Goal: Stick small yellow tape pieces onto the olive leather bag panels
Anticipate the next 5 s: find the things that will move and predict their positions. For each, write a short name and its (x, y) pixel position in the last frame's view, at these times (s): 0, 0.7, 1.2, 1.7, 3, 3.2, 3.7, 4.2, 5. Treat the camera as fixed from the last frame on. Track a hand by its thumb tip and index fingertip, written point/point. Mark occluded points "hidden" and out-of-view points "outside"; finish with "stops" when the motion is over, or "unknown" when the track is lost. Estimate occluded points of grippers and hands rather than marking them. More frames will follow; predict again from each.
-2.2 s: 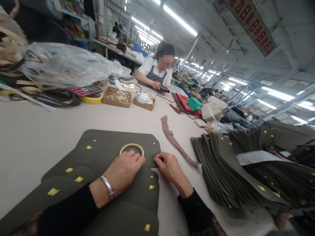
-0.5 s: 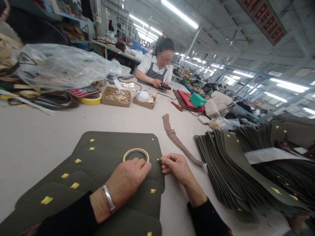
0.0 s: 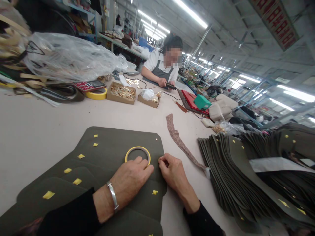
yellow tape roll: (138, 157) (137, 158) (137, 150) (141, 158) (135, 152) (133, 148) (132, 149) (139, 153) (140, 151)
left hand: (145, 173)/(146, 176) (144, 173)/(146, 176) (144, 158)/(149, 157) (149, 166)/(158, 155) (143, 165)/(144, 168) (141, 160)/(143, 162) (144, 157)/(144, 160) (147, 160)/(157, 146) (149, 160)/(147, 165)
right hand: (162, 161)/(160, 166) (162, 162)/(158, 163) (161, 171)/(159, 174) (158, 168)/(151, 167) (160, 156)/(159, 160) (161, 155)/(160, 151) (159, 156)/(158, 160) (159, 161)/(154, 158) (160, 149)/(159, 152)

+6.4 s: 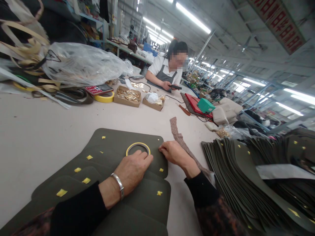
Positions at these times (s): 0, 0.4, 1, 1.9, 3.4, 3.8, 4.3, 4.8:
yellow tape roll: (138, 152) (136, 154) (146, 155) (146, 151) (140, 151) (145, 152) (145, 155) (141, 151)
left hand: (146, 162)/(147, 165) (145, 163)/(147, 167) (154, 164)/(163, 151) (154, 161)/(153, 166) (146, 160)/(150, 162) (152, 160)/(160, 148) (151, 161)/(153, 162) (149, 161)/(150, 166)
right hand: (162, 149)/(160, 154) (163, 156)/(162, 159) (161, 165)/(157, 162) (163, 153)/(163, 157) (162, 156)/(161, 163) (163, 159)/(158, 156) (162, 162)/(157, 165) (164, 148)/(164, 151)

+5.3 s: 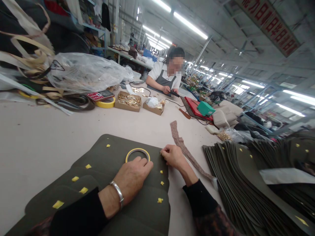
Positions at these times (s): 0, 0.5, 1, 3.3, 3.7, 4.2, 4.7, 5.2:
yellow tape roll: (138, 158) (137, 159) (96, 136) outside stops
bunch of olive leather panels: (109, 184) (109, 184) (112, 209) (132, 214) (140, 202) (141, 179) (140, 183) (141, 182)
left hand: (144, 170)/(147, 172) (144, 169)/(147, 172) (108, 147)/(118, 135) unknown
right hand: (162, 154)/(162, 155) (163, 154)/(161, 156) (162, 152)/(161, 153) (133, 229)/(130, 200) (143, 199)/(138, 177) (206, 191)/(204, 160) (172, 200)/(197, 160) (171, 192)/(174, 174)

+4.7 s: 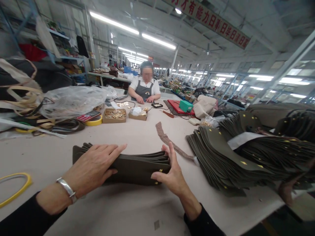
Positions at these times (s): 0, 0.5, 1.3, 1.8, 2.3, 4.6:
bunch of olive leather panels: (125, 167) (128, 167) (123, 170) (123, 171) (121, 182) (217, 138)
left hand: (114, 167)/(127, 149) (81, 142)/(88, 136) (53, 153)/(80, 141) (50, 172)/(73, 150) (71, 191)/(69, 155) (200, 111)/(195, 105)
right hand: (153, 174)/(169, 144) (154, 172)/(156, 160) (152, 175)/(154, 165) (151, 170)/(154, 165) (149, 184)/(150, 176) (257, 153)/(262, 147)

